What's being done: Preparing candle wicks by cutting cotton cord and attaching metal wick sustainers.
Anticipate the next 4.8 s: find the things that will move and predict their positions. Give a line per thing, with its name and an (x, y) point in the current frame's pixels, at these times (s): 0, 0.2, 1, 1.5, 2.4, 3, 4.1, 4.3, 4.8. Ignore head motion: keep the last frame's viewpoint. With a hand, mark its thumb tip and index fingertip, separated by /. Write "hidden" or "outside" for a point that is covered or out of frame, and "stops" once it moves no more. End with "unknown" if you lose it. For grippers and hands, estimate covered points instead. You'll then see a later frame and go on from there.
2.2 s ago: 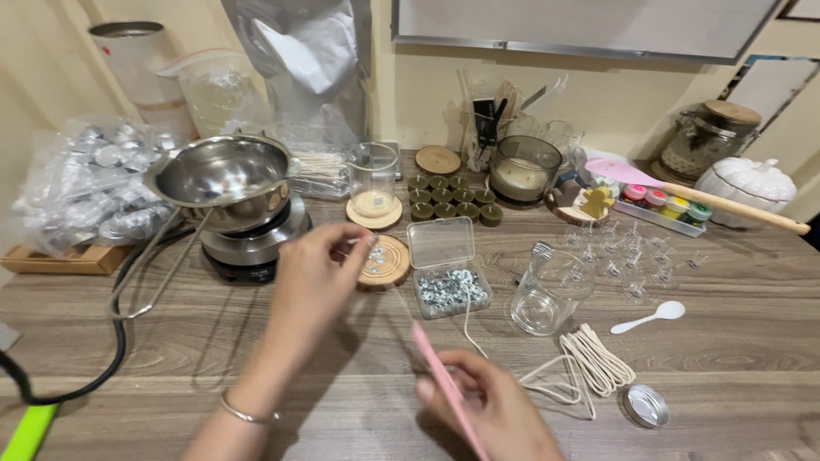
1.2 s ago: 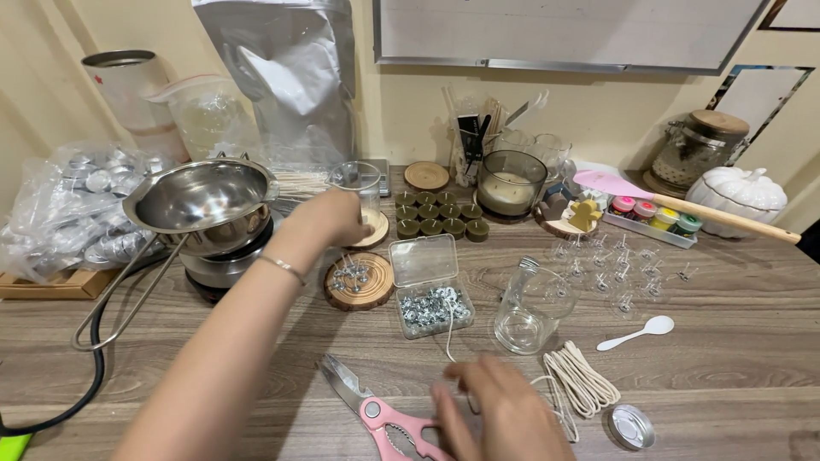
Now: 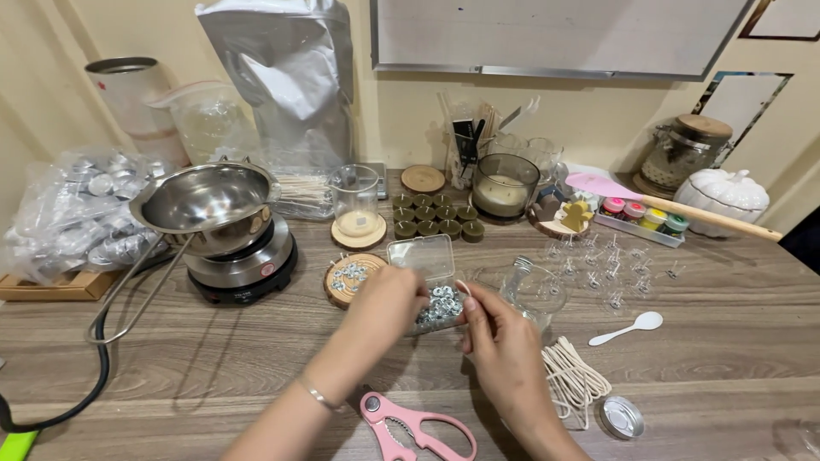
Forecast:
metal wick sustainer: hidden hidden (432, 279) (442, 281) (449, 286) stops
left hand: (422, 303)/(424, 296) (422, 293)/(420, 288) (425, 282)/(432, 274) (434, 290)/(437, 277) (442, 295)/(448, 282) (440, 293)/(449, 278) (446, 300)/(454, 286) (439, 292)/(448, 278) (442, 299)/(452, 285)
right hand: (462, 302)/(460, 279) (455, 302)/(451, 283) (445, 290)/(448, 280) (450, 294)/(453, 282) (456, 294)/(457, 284) (456, 300)/(456, 283) (461, 300)/(459, 295) (451, 302)/(457, 279) (458, 295)/(458, 286)

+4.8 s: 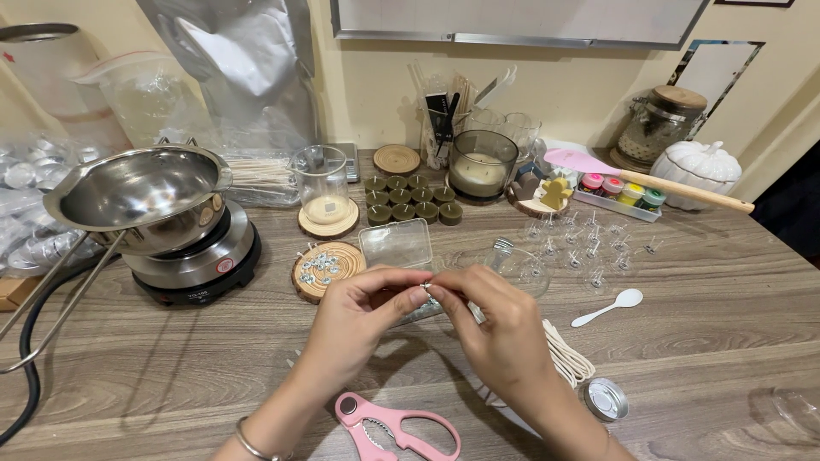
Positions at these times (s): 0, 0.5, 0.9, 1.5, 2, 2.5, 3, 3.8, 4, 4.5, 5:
pink scissors: (372, 419) (372, 419) (372, 419) (372, 419) (372, 419) (372, 419) (372, 419) (372, 419) (372, 419) (377, 428) (464, 375)
white cotton cord bundle: (565, 356) (568, 357) (567, 355) (570, 356) (568, 359) (571, 362) (573, 360) (573, 362) (574, 361) (545, 364) (537, 368)
metal wick sustainer: (427, 286) (430, 281) (429, 281) (428, 285) (423, 284) (432, 285) (431, 286) (425, 285) (425, 286) (405, 271) (369, 248)
left hand: (419, 295)/(431, 279) (419, 289)/(423, 277) (422, 295)/(426, 281) (413, 291)/(424, 277) (418, 290)/(416, 282) (405, 285)/(407, 268) (418, 295)/(422, 286) (417, 300)/(421, 257) (412, 294)/(416, 280) (401, 276)/(398, 272) (367, 254)/(370, 254)
right hand: (438, 291)/(437, 281) (437, 294)/(439, 275) (442, 291)/(441, 276) (439, 291)/(436, 283) (431, 299)/(436, 278) (438, 299)/(442, 281) (438, 301)/(438, 280) (438, 300)/(439, 277) (432, 306)/(429, 276) (408, 455)/(404, 402) (464, 420)/(448, 395)

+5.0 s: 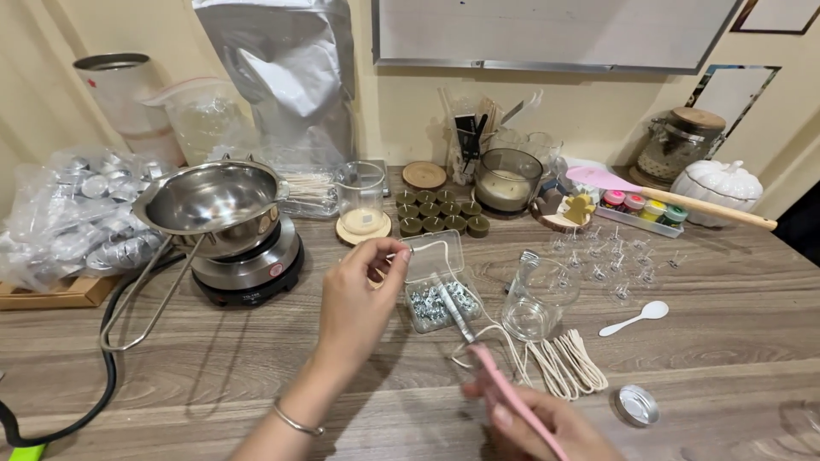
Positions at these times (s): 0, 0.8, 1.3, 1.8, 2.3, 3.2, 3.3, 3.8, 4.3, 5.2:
pink scissors: (493, 371) (462, 329) (461, 329) (406, 413) stops
white cotton cord bundle: (562, 366) (563, 366) (565, 367) (565, 367) (565, 367) (590, 358) (590, 357) (582, 352) stops
metal wick sustainer: (409, 251) (440, 274) (432, 267) hidden hidden hidden hidden hidden hidden hidden
metal wick sustainer: hidden hidden hidden hidden hidden hidden (439, 282) (445, 278) (458, 281) (465, 284)
left hand: (407, 256)/(408, 257) (436, 281)/(437, 274) (430, 273)/(433, 272) (371, 257)/(375, 259) (367, 276)/(367, 268) (430, 305)/(428, 307) (437, 297)/(435, 292) (440, 285)/(445, 277) (450, 296)/(453, 283) (454, 293)/(462, 279)
right hand: (493, 415)/(476, 393) (448, 346)/(443, 345) (448, 360)/(446, 339) (439, 454)/(428, 382) (429, 406)/(434, 382) (480, 303)/(470, 306) (480, 296)/(471, 304) (463, 292)/(463, 283) (465, 296)/(471, 291) (474, 294)/(479, 280)

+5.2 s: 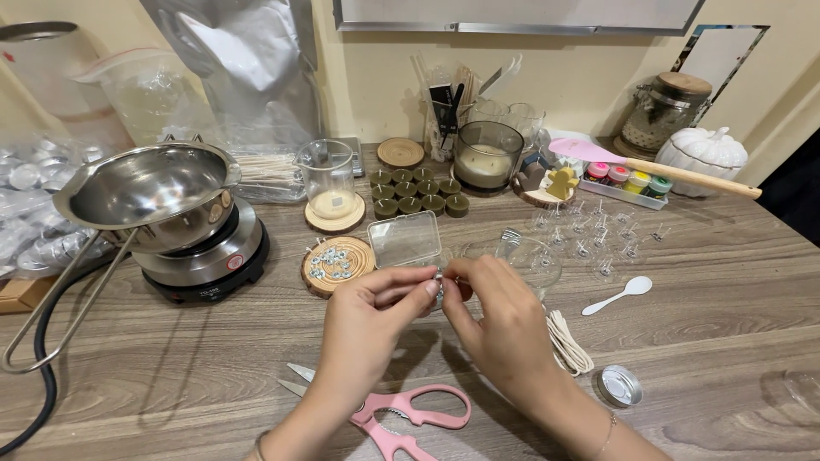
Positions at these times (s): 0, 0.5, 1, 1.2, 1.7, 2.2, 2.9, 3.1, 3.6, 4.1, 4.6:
white cotton cord bundle: (568, 344) (566, 343) (567, 342) (566, 342) (573, 350) (575, 354) (542, 398) (540, 400) (535, 403) (534, 404) (528, 397)
left hand: (426, 287)/(435, 271) (424, 292)/(433, 274) (429, 297)/(434, 276) (426, 295)/(434, 277) (428, 296)/(433, 276) (429, 299)/(436, 282) (432, 295)/(432, 276) (430, 295)/(430, 276) (430, 299)/(431, 283) (433, 305)/(434, 285) (428, 299)/(433, 283)
right hand: (448, 288)/(453, 273) (445, 296)/(443, 272) (442, 290)/(445, 285) (441, 290)/(440, 282) (450, 288)/(455, 274) (449, 295)/(445, 283) (450, 290)/(445, 278) (450, 293)/(448, 273) (454, 299)/(453, 284) (450, 303)/(449, 289) (452, 297)/(450, 277)

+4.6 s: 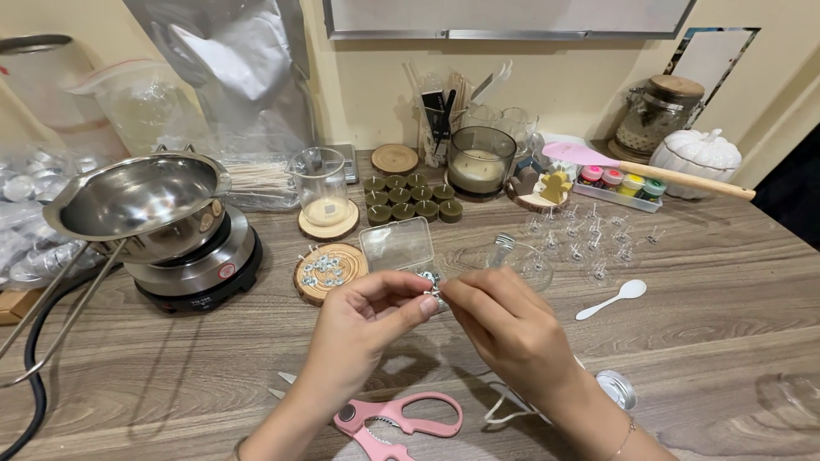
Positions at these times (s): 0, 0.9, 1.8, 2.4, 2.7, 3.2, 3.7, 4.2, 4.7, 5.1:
white cotton cord bundle: (525, 405) (539, 398) (531, 412) (534, 412) (532, 410) (533, 412) (569, 359) (553, 395) (563, 353) (535, 409)
right hand: (449, 303)/(446, 284) (447, 301)/(439, 306) (437, 311)/(430, 292) (440, 311)/(432, 292) (446, 300)/(439, 279) (444, 300)/(446, 280) (447, 302)/(445, 285) (443, 299)/(436, 295) (443, 299)/(444, 290) (447, 303)/(437, 315)

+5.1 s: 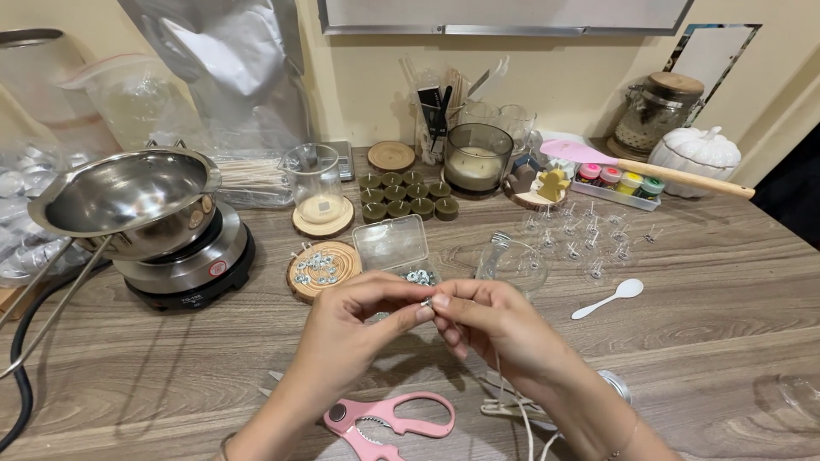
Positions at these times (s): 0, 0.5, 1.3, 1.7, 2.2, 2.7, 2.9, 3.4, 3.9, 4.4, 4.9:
pink scissors: (363, 419) (363, 419) (363, 419) (363, 419) (363, 419) (363, 419) (363, 419) (411, 425) (449, 357) (438, 348) (444, 348)
white cotton cord bundle: (528, 405) (526, 410) (549, 350) (522, 404) (521, 401) (535, 395) (553, 356) (520, 361) (527, 358) stops
metal wick sustainer: (427, 302) (423, 292) (419, 297) (423, 278) (425, 288) (420, 288) (407, 282) (384, 268) (396, 267) (412, 286) (415, 288)
left hand: (422, 313)/(430, 291) (411, 300)/(414, 286) (414, 303)/(400, 298) (411, 304)/(412, 268) (412, 299)/(411, 281) (410, 300)/(411, 281) (399, 291)/(401, 278) (377, 278)/(377, 268) (388, 279)/(388, 268) (404, 296)/(405, 287) (405, 296)/(406, 288)
right hand: (440, 299)/(431, 312) (435, 296)/(432, 287) (427, 309)/(427, 289) (448, 293)/(440, 273) (436, 296)/(426, 276) (435, 299)/(434, 274) (418, 350)/(432, 323) (475, 446)/(453, 394) (449, 387)/(436, 407) (424, 381)/(423, 387) (428, 384)/(431, 361)

